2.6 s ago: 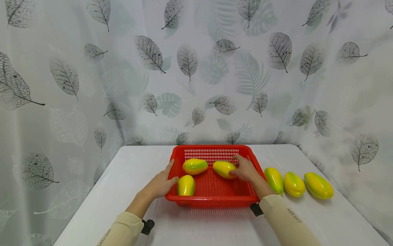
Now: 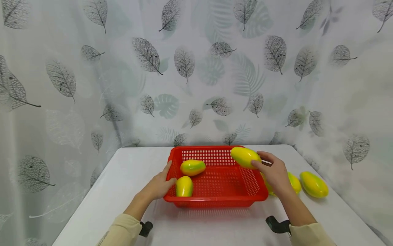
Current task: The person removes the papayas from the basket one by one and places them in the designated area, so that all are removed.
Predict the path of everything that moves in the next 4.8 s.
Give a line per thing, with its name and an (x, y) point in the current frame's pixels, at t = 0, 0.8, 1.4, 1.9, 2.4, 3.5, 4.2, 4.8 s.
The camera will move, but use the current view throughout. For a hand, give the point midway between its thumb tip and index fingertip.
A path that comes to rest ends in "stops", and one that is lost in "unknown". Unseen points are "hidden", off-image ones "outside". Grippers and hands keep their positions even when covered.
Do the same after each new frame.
yellow-green papaya: (246, 158) (274, 168) (282, 186) (282, 194) (281, 198) (277, 205) (274, 208) (273, 208)
right hand: (256, 156) (287, 168) (296, 184) (294, 192) (293, 198) (288, 208) (289, 204) (278, 185)

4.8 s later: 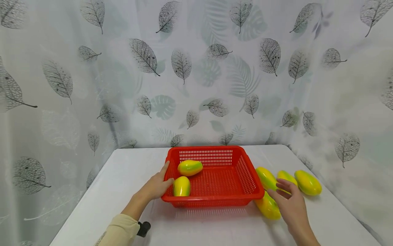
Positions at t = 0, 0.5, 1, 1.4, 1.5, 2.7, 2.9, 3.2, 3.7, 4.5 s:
yellow-green papaya: (182, 187) (182, 187) (182, 187) (182, 187) (182, 187) (181, 187) (182, 187) (181, 187) (181, 187) (187, 180)
right hand: (274, 183) (258, 176) (237, 170) (216, 171) (210, 172) (185, 181) (185, 182) (184, 183) (183, 185) (190, 177)

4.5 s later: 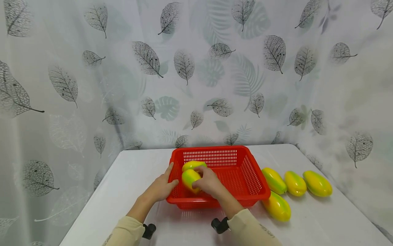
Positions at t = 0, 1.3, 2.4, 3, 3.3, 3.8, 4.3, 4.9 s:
yellow-green papaya: (192, 181) (198, 175) (220, 177) (235, 177) (241, 178) (250, 178) (259, 179) (268, 182)
right hand: (194, 178) (202, 174) (223, 174) (239, 174) (245, 175) (255, 175) (263, 176) (274, 179)

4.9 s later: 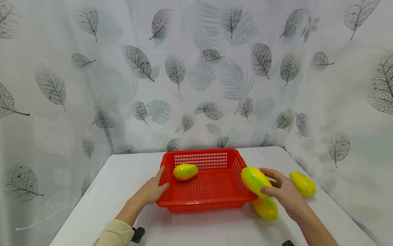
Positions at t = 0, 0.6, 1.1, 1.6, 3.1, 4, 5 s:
yellow-green papaya: (257, 182) (271, 186) (283, 194) (286, 201) (287, 213) (286, 215) (279, 212)
right hand: (261, 179) (278, 183) (288, 188) (291, 195) (291, 209) (292, 207) (287, 183)

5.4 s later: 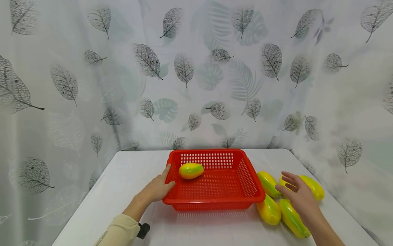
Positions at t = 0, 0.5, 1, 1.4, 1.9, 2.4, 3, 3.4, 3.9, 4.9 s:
right hand: (281, 176) (267, 170) (254, 165) (241, 163) (227, 158) (218, 153) (210, 150) (208, 148) (205, 148) (200, 156)

